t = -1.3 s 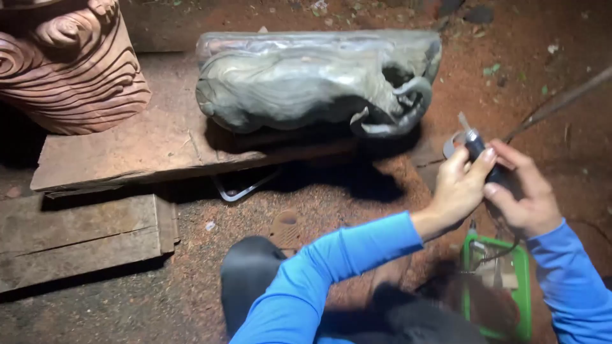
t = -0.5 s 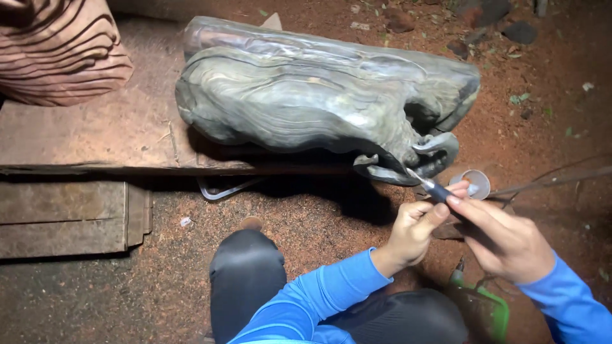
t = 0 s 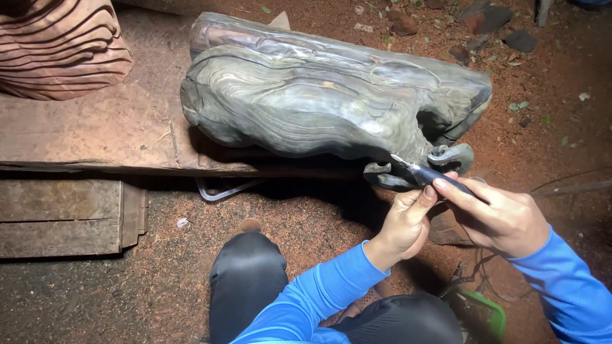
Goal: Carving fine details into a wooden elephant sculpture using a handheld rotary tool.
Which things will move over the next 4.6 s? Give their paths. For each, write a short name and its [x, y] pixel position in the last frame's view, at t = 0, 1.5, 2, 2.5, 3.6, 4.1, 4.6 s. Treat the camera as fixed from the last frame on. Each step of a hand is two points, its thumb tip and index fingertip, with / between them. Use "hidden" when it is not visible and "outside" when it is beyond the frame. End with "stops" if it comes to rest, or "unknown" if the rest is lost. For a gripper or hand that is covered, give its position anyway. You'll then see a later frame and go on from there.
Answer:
right hand: [459, 211]/[440, 186] [470, 203]/[445, 185] [468, 202]/[441, 181] [461, 202]/[435, 181] [476, 202]/[443, 183] [480, 205]/[444, 186] [478, 208]/[440, 186]

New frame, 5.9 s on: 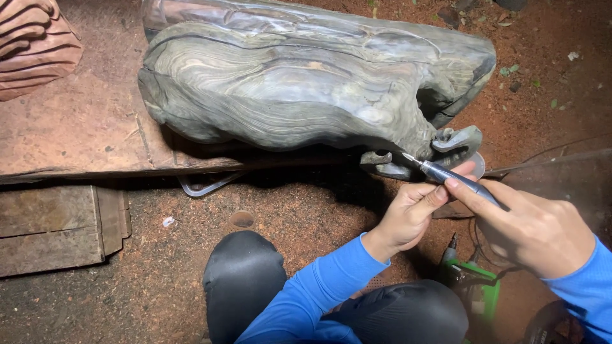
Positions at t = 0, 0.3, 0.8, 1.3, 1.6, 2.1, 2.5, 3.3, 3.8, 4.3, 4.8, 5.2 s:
dark handheld rotary tool: [452, 180] [454, 180] [453, 176] [451, 188] [447, 192] [443, 195] [440, 197] [419, 222] [423, 222] [423, 221] [419, 213] [419, 212]
left hand: [450, 190]/[471, 178] [451, 191]/[474, 181] [449, 189]/[471, 180] [444, 198]/[465, 197] [439, 202]/[462, 199] [435, 206]/[453, 204] [435, 207]/[452, 200] [406, 203]/[423, 199] [411, 200]/[426, 202] [410, 197]/[425, 200] [405, 192]/[420, 189] [402, 192]/[418, 188]
right hand: [494, 210]/[452, 182] [488, 210]/[453, 183] [494, 200]/[451, 179] [494, 235]/[448, 192] [482, 235]/[443, 193] [474, 241]/[440, 196] [472, 249]/[442, 201] [418, 254]/[422, 211] [418, 250]/[426, 208] [417, 247]/[423, 203] [415, 240]/[414, 195] [416, 240]/[410, 192]

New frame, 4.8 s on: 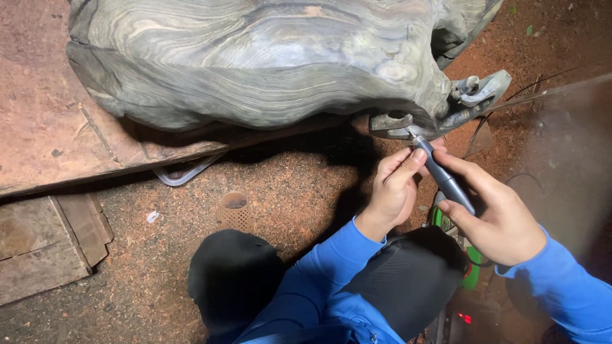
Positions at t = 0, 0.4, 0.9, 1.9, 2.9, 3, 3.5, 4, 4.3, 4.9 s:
dark handheld rotary tool: [442, 174] [441, 173] [439, 173] [445, 172] [447, 178] [445, 178] [446, 177] [451, 179] [449, 178] [456, 180]
left hand: [423, 153]/[437, 147] [419, 153]/[435, 145] [419, 151]/[437, 146] [426, 151]/[441, 144] [426, 156]/[441, 154] [423, 155]/[439, 151] [425, 156]/[442, 150] [430, 158]/[444, 155] [428, 158]/[445, 153] [437, 160]/[453, 154]
right hand: [441, 204]/[437, 156] [442, 204]/[433, 153] [441, 201]/[434, 151] [446, 201]/[440, 150] [448, 207]/[443, 157] [446, 207]/[440, 157] [448, 206]/[442, 158] [451, 208]/[448, 160] [451, 207]/[445, 160] [457, 209]/[455, 163]

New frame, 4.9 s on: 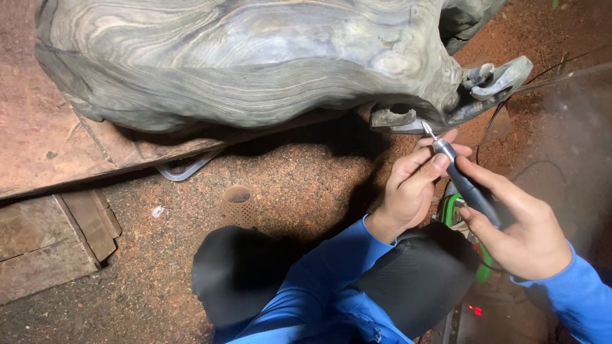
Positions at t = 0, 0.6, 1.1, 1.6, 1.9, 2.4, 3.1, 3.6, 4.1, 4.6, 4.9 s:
dark handheld rotary tool: [464, 181] [472, 182] [469, 182] [471, 183] [471, 183] [463, 184] [471, 183] [477, 184] [495, 186] [466, 192] [461, 186]
left hand: [444, 159]/[461, 152] [452, 160]/[468, 151] [449, 159]/[467, 151] [453, 160]/[470, 151] [453, 160]/[469, 152] [443, 161]/[461, 151] [456, 161]/[471, 152] [465, 163]/[478, 152] [517, 173]/[525, 159] [481, 170]/[470, 174] [477, 163]/[467, 169]
right hand: [464, 212]/[463, 163] [472, 213]/[470, 166] [471, 213]/[469, 165] [471, 213]/[471, 167] [469, 213]/[471, 167] [464, 212]/[459, 167] [467, 213]/[469, 171] [469, 211]/[473, 172] [467, 207]/[494, 176] [446, 210]/[474, 171] [444, 207]/[470, 165]

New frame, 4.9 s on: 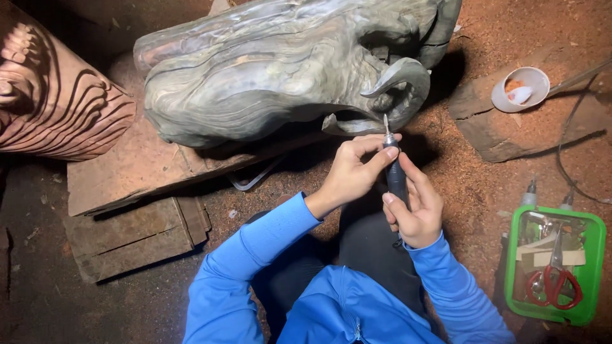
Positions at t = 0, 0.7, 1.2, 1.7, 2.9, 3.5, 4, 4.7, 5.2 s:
dark handheld rotary tool: [394, 172] [396, 168] [477, 186] [469, 93] [445, 7] [449, 7] [453, 2] outside outside
gray-green wooden animal sculpture: [292, 67] [292, 67] [292, 67] [300, 56] [266, 53] [313, 29] [307, 36] [297, 48] [275, 57]
dark brown wooden stick: hidden hidden hidden hidden [259, 136] [275, 123] [177, 193] [135, 148] [135, 148]
left hand: [398, 150]/[396, 157] [401, 147]/[401, 152] [310, 186]/[309, 180] [187, 153]/[115, 109] [183, 101]/[133, 58] [256, 145]/[237, 129] [155, 223]/[133, 212] [109, 110]/[104, 94] [136, 114]/[135, 74]
right hand: [387, 193]/[403, 154] [387, 191]/[407, 152] [445, 198]/[467, 178] [420, 100]/[429, 85] [395, 37]/[412, 14] [420, 9]/outside unknown

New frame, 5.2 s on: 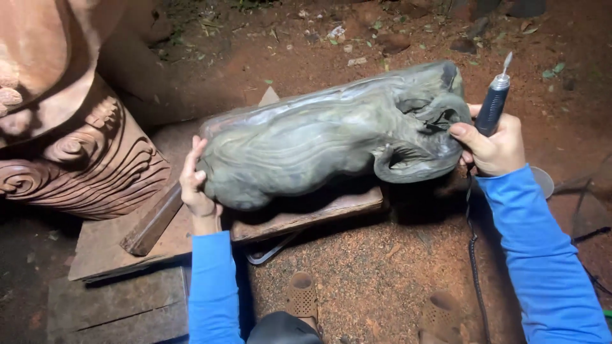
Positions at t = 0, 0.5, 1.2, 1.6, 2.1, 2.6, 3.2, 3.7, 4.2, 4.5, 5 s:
dark handheld rotary tool: [492, 105] [479, 62] [462, 65] [516, 95] [493, 200] [436, 190] [419, 180] [420, 178] stops
gray-green wooden animal sculpture: [330, 139] [330, 134] [308, 132] [321, 156] stops
left hand: [203, 176]/[206, 142] [256, 192]/[209, 152] [241, 176]/[207, 140] [234, 196]/[194, 173] [409, 217]/[414, 207] [425, 176]/[433, 171] [410, 163]/[415, 175] [412, 158]/[419, 169] [410, 156]/[418, 169] [410, 155]/[418, 165] [410, 153]/[416, 170]
right hand: [452, 125]/[454, 115] [446, 85]/[447, 85] [433, 69]/[431, 71] [482, 94]/[482, 94] [480, 216]/[499, 187] [435, 209]/[436, 173] [417, 199]/[419, 159] [418, 195]/[419, 155] [417, 193]/[416, 154] stops

